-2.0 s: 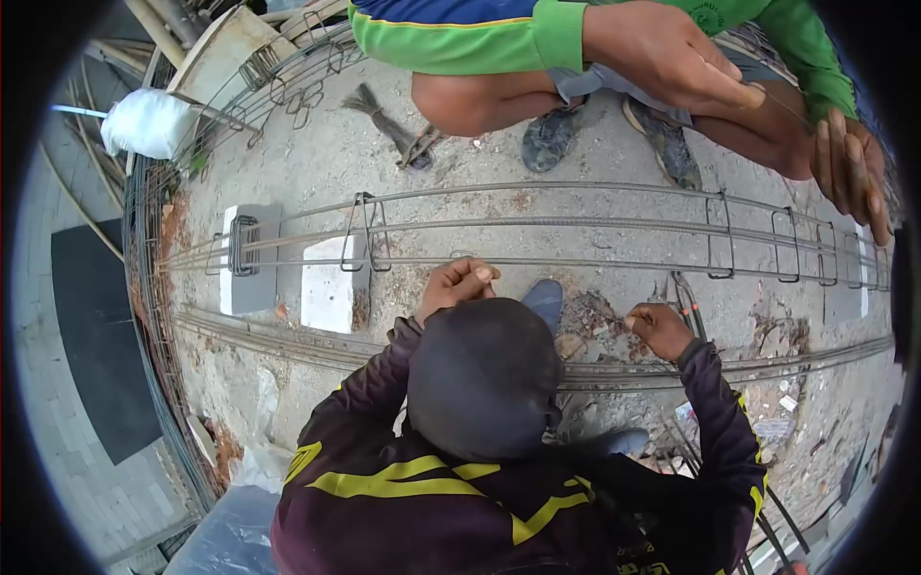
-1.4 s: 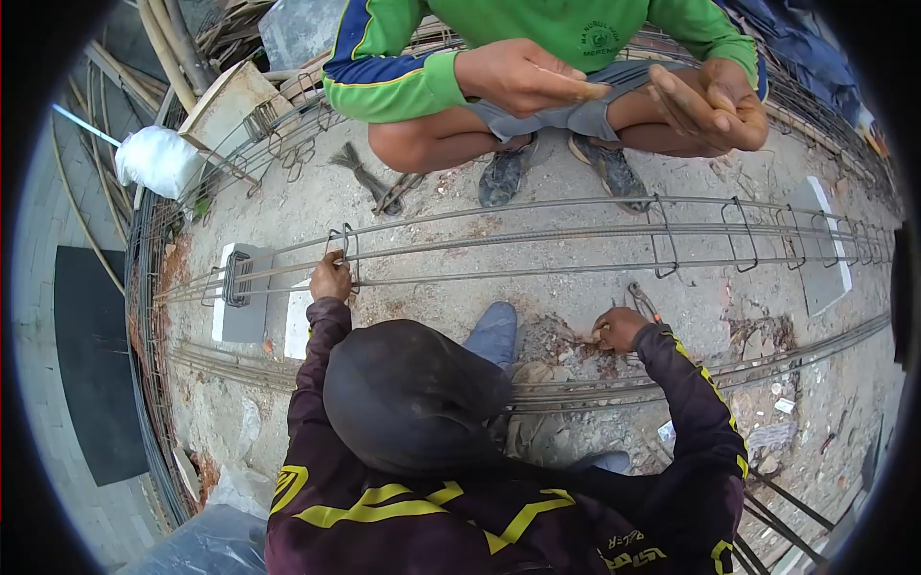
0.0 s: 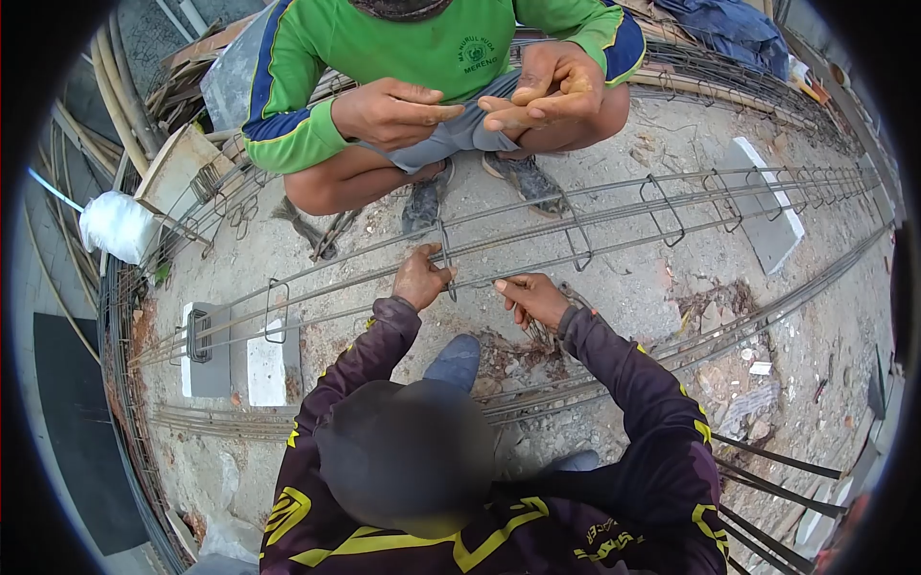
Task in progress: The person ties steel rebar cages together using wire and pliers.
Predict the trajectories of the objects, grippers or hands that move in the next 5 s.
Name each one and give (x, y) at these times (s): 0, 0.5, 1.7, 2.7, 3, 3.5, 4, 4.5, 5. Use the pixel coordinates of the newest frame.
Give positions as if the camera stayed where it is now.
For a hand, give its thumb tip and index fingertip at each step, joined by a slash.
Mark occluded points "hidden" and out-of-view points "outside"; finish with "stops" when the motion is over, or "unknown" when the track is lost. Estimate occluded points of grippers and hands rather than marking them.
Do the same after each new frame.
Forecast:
thin tie wire: (488, 285) (487, 278) (506, 290) (464, 278) (470, 283) (478, 288) hidden hidden hidden
left hand: (452, 273)/(435, 249) (462, 266)/(448, 249) (465, 268)/(454, 246) (465, 280)/(453, 246) (465, 283)/(451, 245) (463, 288)/(447, 240) (450, 289)/(442, 242) (456, 289)/(453, 252) (463, 292)/(461, 263)
right hand: (501, 284)/(498, 289) (504, 273)/(505, 293) (518, 291)/(519, 299) (468, 291)/(471, 276) (468, 291)/(472, 276) (505, 317)/(502, 298) (493, 322)/(489, 305) (495, 300)/(488, 281) (490, 319)/(482, 291)

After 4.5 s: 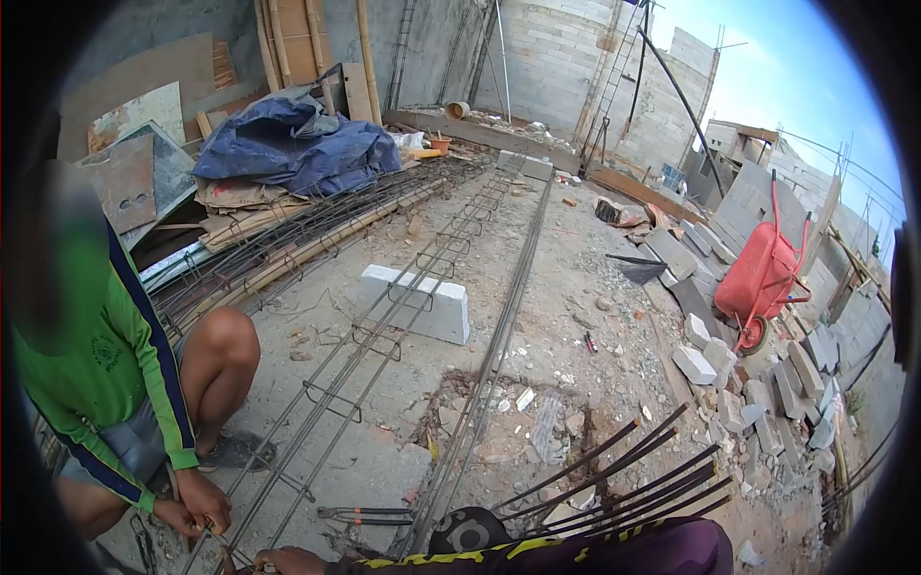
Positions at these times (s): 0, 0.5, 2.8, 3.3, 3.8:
right hand: (272, 574)/(257, 564) outside/(266, 568) unknown

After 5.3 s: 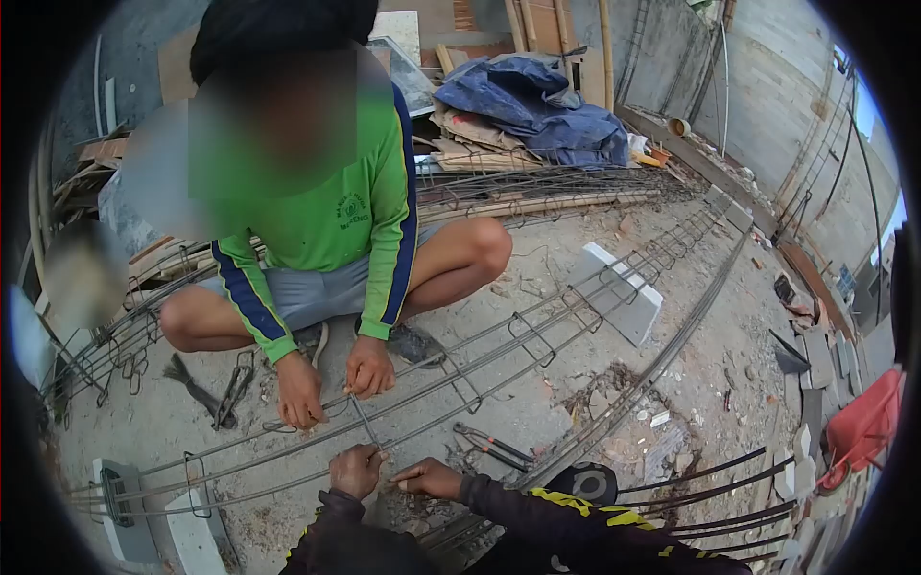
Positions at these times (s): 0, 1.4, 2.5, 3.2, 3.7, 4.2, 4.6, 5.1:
thin tie wire: (386, 471) (383, 456) (392, 460) (393, 468) (394, 472) (390, 480) (388, 480) (393, 494)
right hand: (397, 485)/(387, 483) (392, 456)/(395, 459) (412, 490)/(399, 472) (398, 474)/(389, 484) (400, 480)/(392, 490) (394, 498)/(392, 502) (397, 505)/(392, 510) (406, 518)/(402, 516)

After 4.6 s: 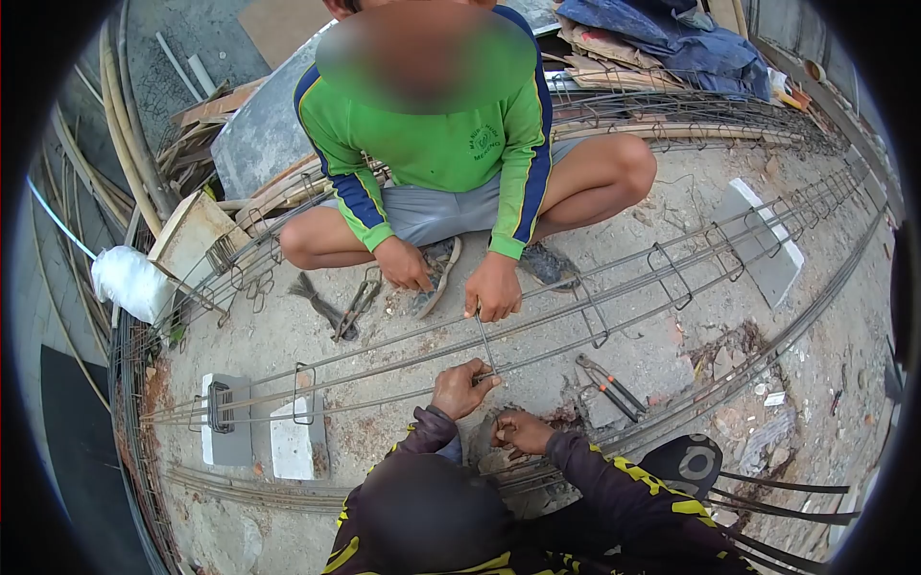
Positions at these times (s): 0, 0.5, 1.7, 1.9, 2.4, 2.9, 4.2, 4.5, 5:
right hand: (497, 434)/(491, 438) (501, 450)/(498, 447) (498, 441)/(499, 434) (495, 445)/(497, 436) (509, 442)/(511, 442) (487, 431)/(476, 425) (502, 417)/(496, 415) (501, 413)/(494, 409) (499, 388)/(494, 389)

